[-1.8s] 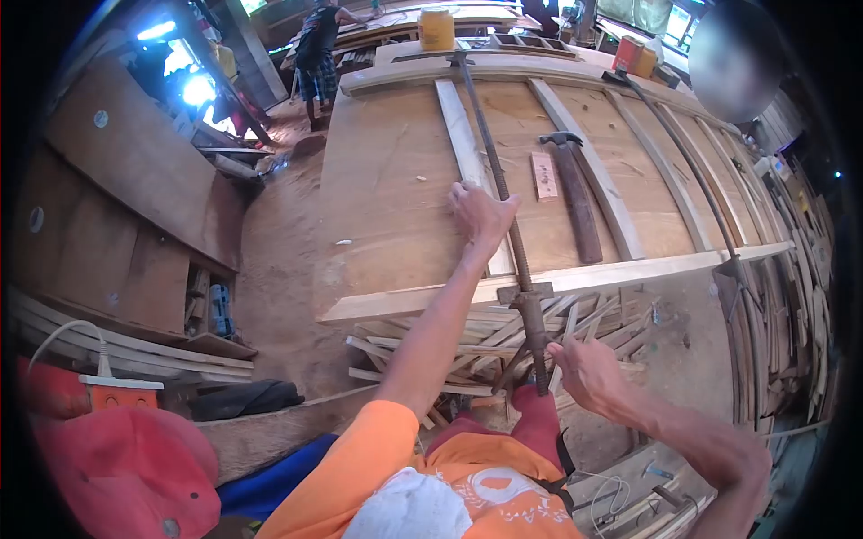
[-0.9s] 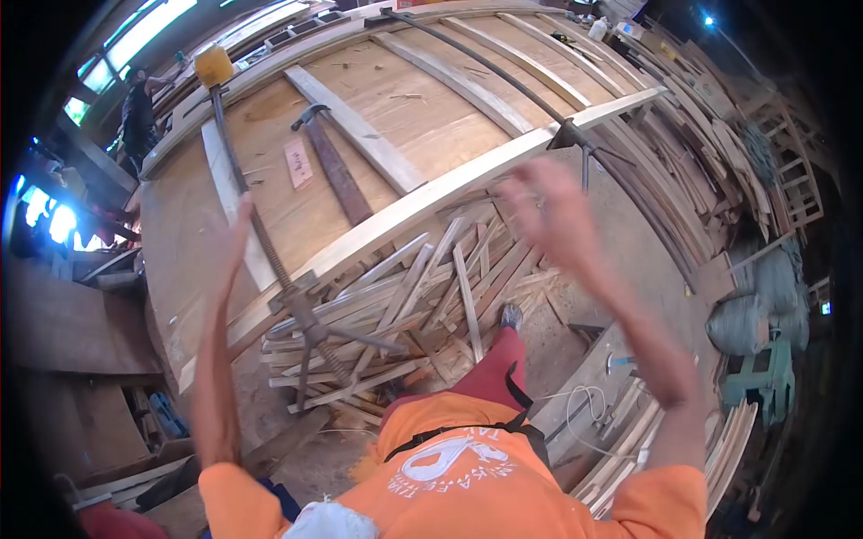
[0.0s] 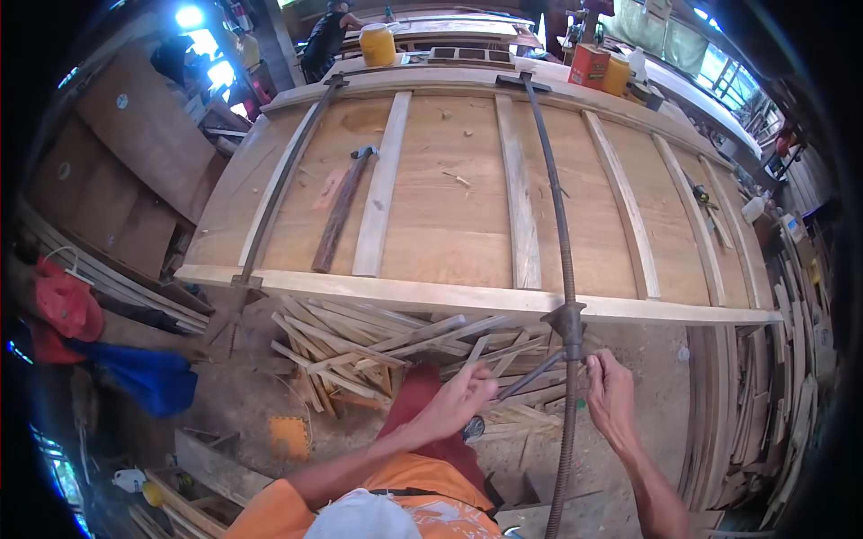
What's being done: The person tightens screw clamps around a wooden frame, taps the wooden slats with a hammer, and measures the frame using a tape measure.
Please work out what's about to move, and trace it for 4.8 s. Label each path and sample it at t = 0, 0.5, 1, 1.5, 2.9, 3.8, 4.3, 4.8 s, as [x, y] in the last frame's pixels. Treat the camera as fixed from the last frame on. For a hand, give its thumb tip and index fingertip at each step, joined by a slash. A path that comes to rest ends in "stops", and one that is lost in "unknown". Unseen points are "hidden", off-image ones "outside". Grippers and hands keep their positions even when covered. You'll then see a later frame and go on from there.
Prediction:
long metal screw bar clamp: [564, 243] [562, 259] [562, 250] [558, 276] [564, 244] [560, 240] [565, 239] [565, 255]
left hand: [487, 381]/[488, 367] [541, 359]/[538, 381] [542, 362]/[534, 382] [552, 343]/[550, 362] [556, 437]/[559, 411] [537, 432]/[536, 412] [578, 411]/[565, 403] [667, 391]/[617, 396]
right hand: [596, 354]/[594, 363] [600, 343]/[590, 369] [597, 342]/[587, 369] [600, 348]/[589, 376] [590, 352]/[579, 374] [594, 353]/[588, 387] [573, 389]/[576, 383] [544, 369]/[542, 378]

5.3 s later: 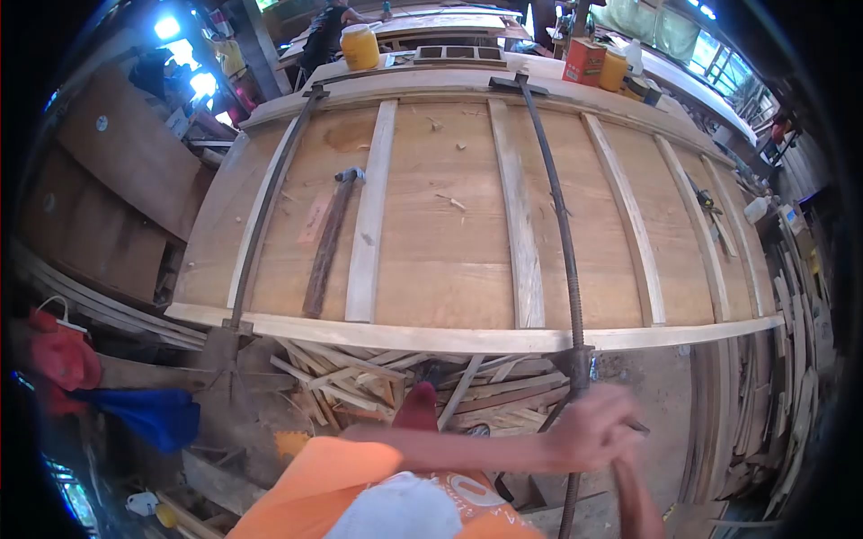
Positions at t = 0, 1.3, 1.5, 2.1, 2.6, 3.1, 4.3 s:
long metal screw bar clamp: [572, 276] [575, 300] [576, 302] [574, 285] [583, 288] [598, 262] [590, 250]
left hand: [630, 433]/[618, 407] [583, 392]/[591, 423] [540, 406]/[549, 423] [568, 427]/[592, 414] [575, 441]/[588, 403] [576, 448]/[584, 405] [332, 257]/[317, 249]
right hand: [605, 386]/[586, 393] [568, 406]/[568, 408] [615, 368]/[602, 380] [568, 413]/[572, 415] [567, 413]/[582, 415] [574, 403]/[579, 422] [550, 418]/[589, 413]

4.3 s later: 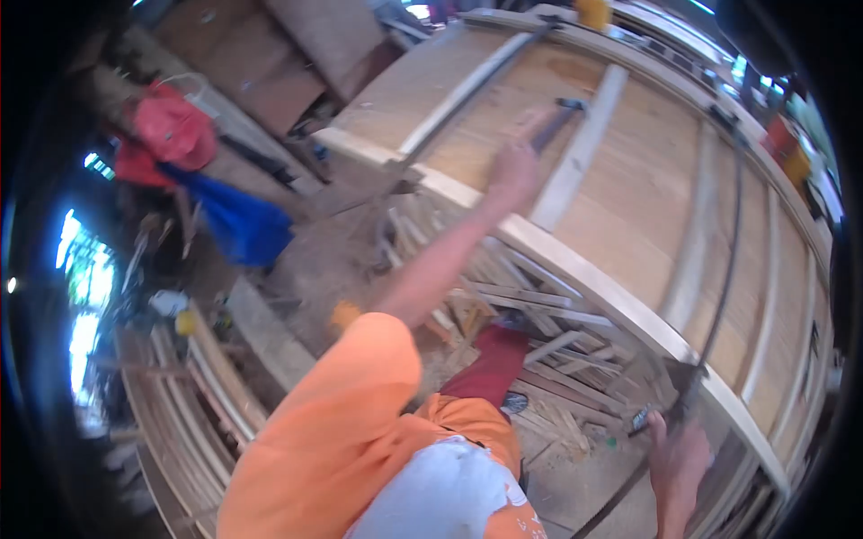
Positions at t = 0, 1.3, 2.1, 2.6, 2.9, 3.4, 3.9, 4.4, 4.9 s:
claw hammer with wooden handle: [542, 137] [554, 335] [568, 319] [683, 55] [661, 47] [660, 57] [656, 50] [602, 23] [599, 26]
left hand: [533, 161]/[521, 147] [602, 150]/[572, 110] [595, 158]/[577, 115] [590, 154]/[579, 112] [590, 147]/[578, 107] [592, 150]/[580, 110] [590, 146]/[578, 107] [584, 146]/[575, 108] [580, 138]/[575, 107]
right hand: [659, 414]/[683, 431] [585, 387]/[606, 368] [600, 342]/[629, 322] [682, 58]/[693, 63] [668, 48]/[669, 43] [672, 46]/[670, 46] [665, 45]/[662, 42] [611, 20]/[590, 8] [613, 23]/[592, 20]

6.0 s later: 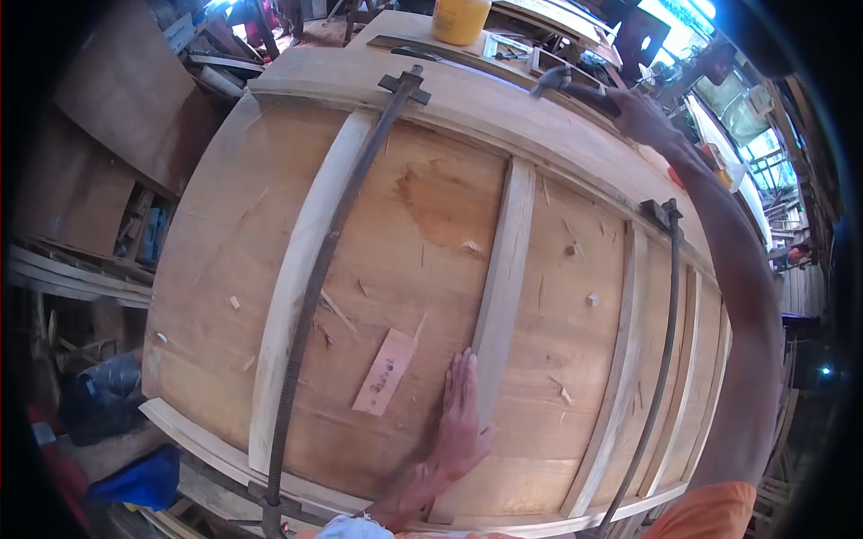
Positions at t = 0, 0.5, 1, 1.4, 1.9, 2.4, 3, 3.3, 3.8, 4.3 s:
claw hammer with wooden handle: [600, 100] [600, 204] [577, 231] [560, 212] [604, 175] [587, 175] [640, 333] [672, 501] outside outside
left hand: [486, 418]/[469, 354] [539, 310]/[485, 239] [528, 256]/[501, 193] [530, 260]/[502, 198] [527, 254]/[502, 193] [527, 254]/[501, 194] [527, 255]/[504, 196] [611, 303]/[618, 258] [604, 438]/[627, 416] [600, 444]/[630, 430]
right hand: [617, 115]/[615, 107] [599, 209]/[605, 210] [588, 246]/[600, 217] [585, 214]/[609, 178] [602, 202]/[630, 167] [578, 212]/[606, 162] [656, 364]/[675, 327] [678, 534]/[684, 507] outside outside

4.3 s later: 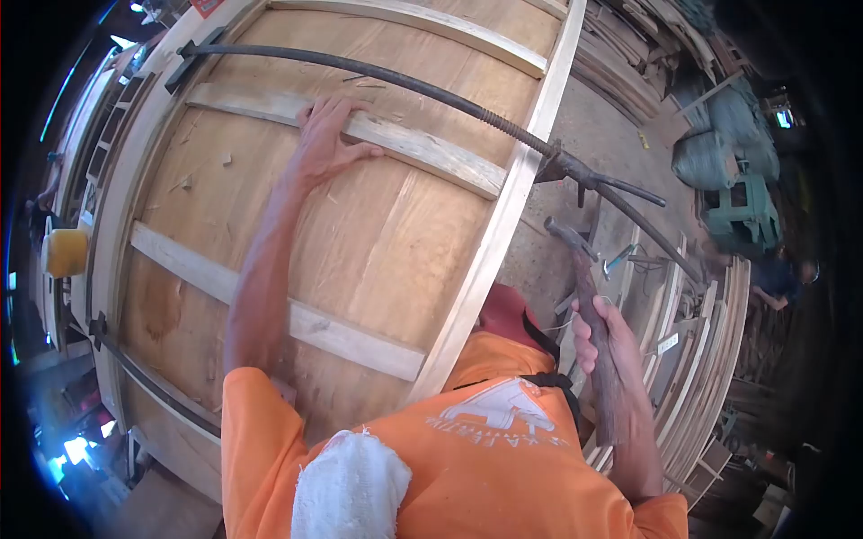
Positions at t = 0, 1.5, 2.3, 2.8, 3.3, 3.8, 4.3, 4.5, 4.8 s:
claw hammer with wooden handle: [591, 310] [304, 209] [330, 213] stops
black and yellow tape measure: outside outside outside outside outside outside hidden outside [623, 108]
left hand: [377, 148]/[367, 104] [157, 226]/[138, 212] [453, 283]/[458, 312] [504, 182]/[489, 184] [487, 166]/[461, 162] [478, 170]/[457, 159] [499, 165]/[474, 156] [503, 168]/[461, 166] [503, 144]/[436, 137]
right hand: [601, 296]/[579, 304] [395, 243]/[383, 191] [742, 198]/[728, 171] outside outside outside unknown

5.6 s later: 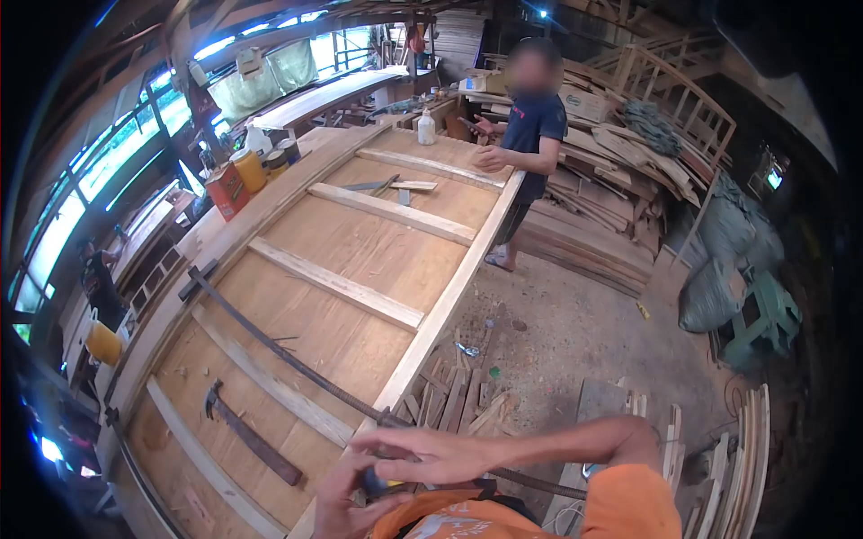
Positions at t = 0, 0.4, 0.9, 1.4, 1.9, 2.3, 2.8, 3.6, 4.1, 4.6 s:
black and yellow tape measure: [380, 478] [374, 490] [368, 492] [467, 492] [480, 492] [659, 407] [469, 484] [434, 507] [404, 500] outside
left hand: [406, 493]/[381, 460] [400, 513]/[374, 469] [376, 510]/[351, 462] [487, 510]/[476, 467] [423, 496]/[408, 464] [326, 480]/[313, 508] [445, 510]/[434, 462] [426, 522]/[421, 467] [379, 500]/[373, 482] [216, 510]/[218, 496]
right hand: [379, 465]/[356, 445] [450, 499]/[421, 505] [500, 484]/[458, 444] [507, 474]/[440, 473] [505, 491]/[460, 495] [688, 409]/[643, 345] [482, 457]/[453, 493] [428, 486]/[408, 506] [390, 518]/[371, 471] [362, 528]/[354, 521]

